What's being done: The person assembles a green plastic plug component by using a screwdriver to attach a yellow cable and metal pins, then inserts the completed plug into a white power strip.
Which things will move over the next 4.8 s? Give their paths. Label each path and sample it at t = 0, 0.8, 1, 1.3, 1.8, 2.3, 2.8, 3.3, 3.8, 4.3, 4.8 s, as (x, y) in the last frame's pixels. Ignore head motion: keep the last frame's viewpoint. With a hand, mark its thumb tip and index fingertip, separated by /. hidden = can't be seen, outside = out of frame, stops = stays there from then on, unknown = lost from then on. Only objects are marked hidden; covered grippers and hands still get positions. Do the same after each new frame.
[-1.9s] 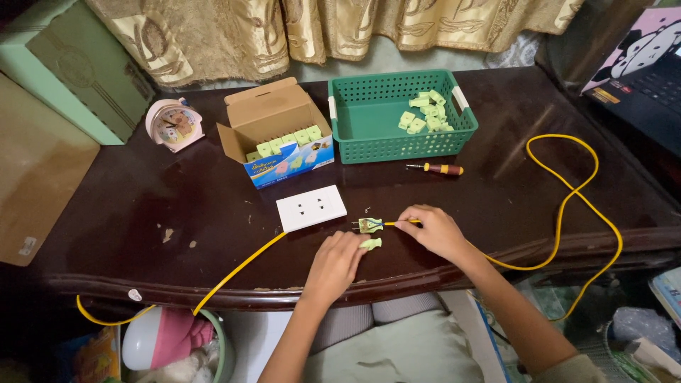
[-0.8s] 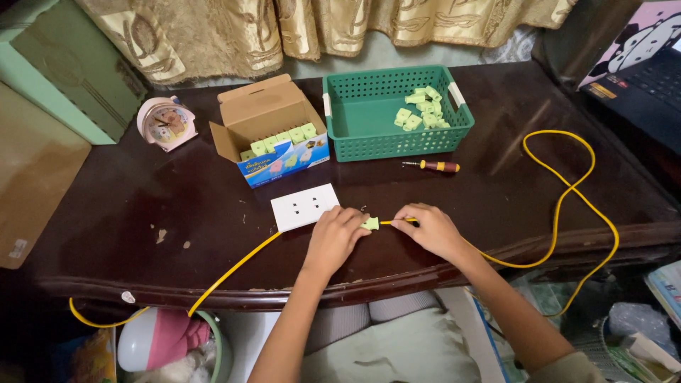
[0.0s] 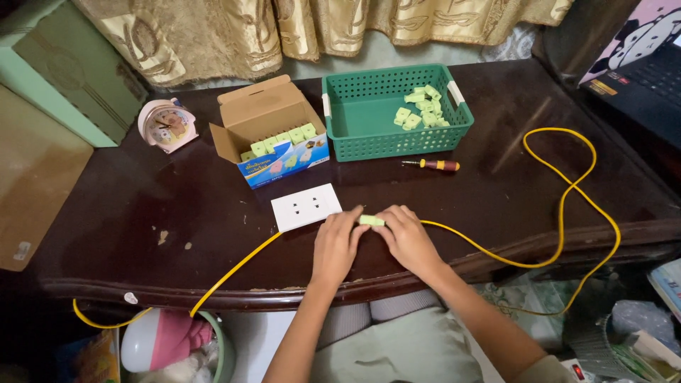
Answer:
green plug with metal pins: (371, 221) (380, 210) (374, 212) (365, 210) (361, 211) (363, 203) (344, 193) (337, 205) (339, 205) (334, 204) (332, 206)
yellow cable: (562, 206) (573, 209) (570, 208) (563, 208) (559, 206) (556, 207) (545, 204) (539, 202) stops
left hand: (368, 227)/(362, 209) (362, 226)/(360, 230) (366, 222)/(363, 227) (366, 217)/(356, 216) (361, 213)/(352, 211) (365, 223)/(365, 206) (351, 202)/(344, 192) (343, 214)/(337, 206) (343, 212)/(338, 204) (338, 212)/(338, 204) (332, 213)/(332, 206)
right hand: (374, 227)/(374, 221) (383, 218)/(384, 214) (377, 221)/(376, 216) (373, 218)/(367, 213) (369, 219)/(362, 213) (374, 211)/(367, 205) (354, 230)/(347, 199) (368, 207)/(368, 200) (351, 209)/(352, 208) (346, 220)/(339, 214) (426, 172)/(432, 162)

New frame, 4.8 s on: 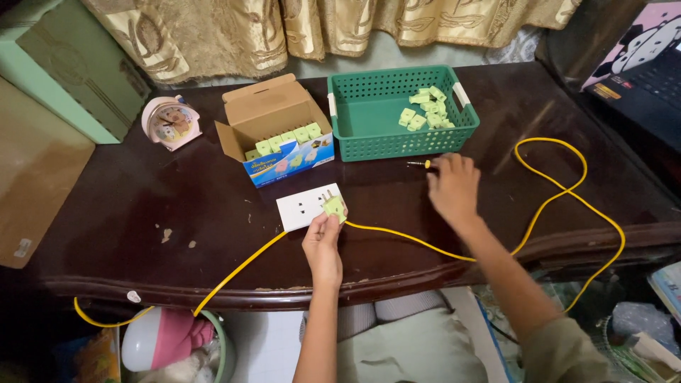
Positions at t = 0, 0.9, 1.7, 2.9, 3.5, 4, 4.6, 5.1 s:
red and yellow screwdriver: (431, 164) (380, 205) (377, 217) stops
right hand: (429, 174)/(434, 165) (370, 214)/(375, 198) (361, 213)/(359, 204) (361, 215)/(369, 214) (360, 236)/(368, 216) (364, 207)/(371, 220) (359, 217)/(368, 215) (360, 230)/(367, 213)

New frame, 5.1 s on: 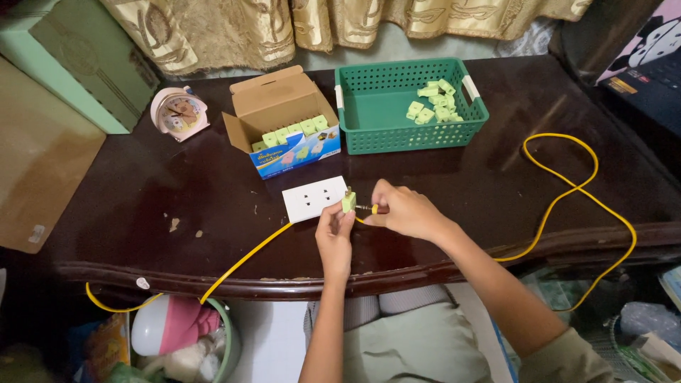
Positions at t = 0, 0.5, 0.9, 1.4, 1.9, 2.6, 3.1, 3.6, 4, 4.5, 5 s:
green plug with metal pins: (349, 202) (348, 202) (349, 202) (350, 201) (346, 200) (345, 203) (336, 200) (341, 203) (348, 200) (339, 183) (335, 180)
yellow cable: (552, 203) (551, 203) (551, 204) (551, 203) (550, 202) (545, 200) (550, 200) (551, 201) (557, 204) (537, 201) (521, 186)
red and yellow screwdriver: (382, 210) (382, 210) (381, 211) (382, 217) (378, 217) (368, 234) (383, 225) (422, 180) (428, 183) stops
left hand: (353, 210)/(348, 200) (351, 209)/(348, 199) (352, 211)/(348, 200) (351, 210)/(348, 199) (346, 209)/(345, 198) (340, 212)/(341, 198) (336, 210)/(332, 198) (345, 210)/(336, 195) (355, 210)/(338, 189) (337, 210)/(305, 195) (344, 213)/(287, 190)
right hand: (367, 223)/(374, 206) (371, 203)/(376, 216) (369, 218)/(379, 211) (360, 207)/(365, 216) (363, 215)/(378, 216) (362, 217)/(356, 228) (381, 208)/(372, 221) (412, 182)/(415, 173) (370, 201)/(369, 225) (342, 182)/(344, 176) (330, 184)/(335, 181)

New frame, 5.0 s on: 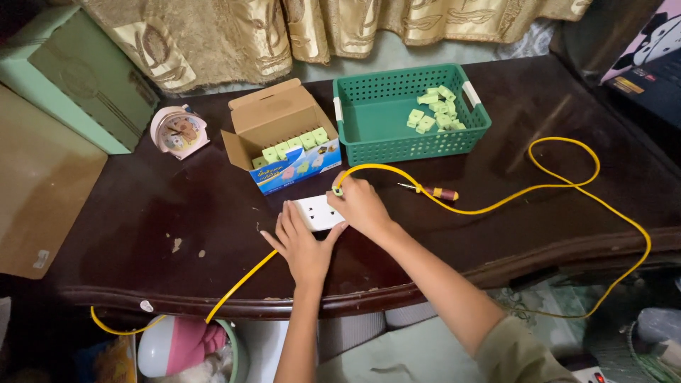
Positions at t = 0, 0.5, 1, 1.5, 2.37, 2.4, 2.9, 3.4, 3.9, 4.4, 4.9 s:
left hand: (347, 224)/(289, 202) (347, 224)/(292, 202) (340, 224)/(291, 203) stops
right hand: (333, 195)/(338, 191) (321, 207)/(334, 201) (321, 212)/(335, 200) (320, 214)/(332, 198) (323, 211)/(335, 198) stops

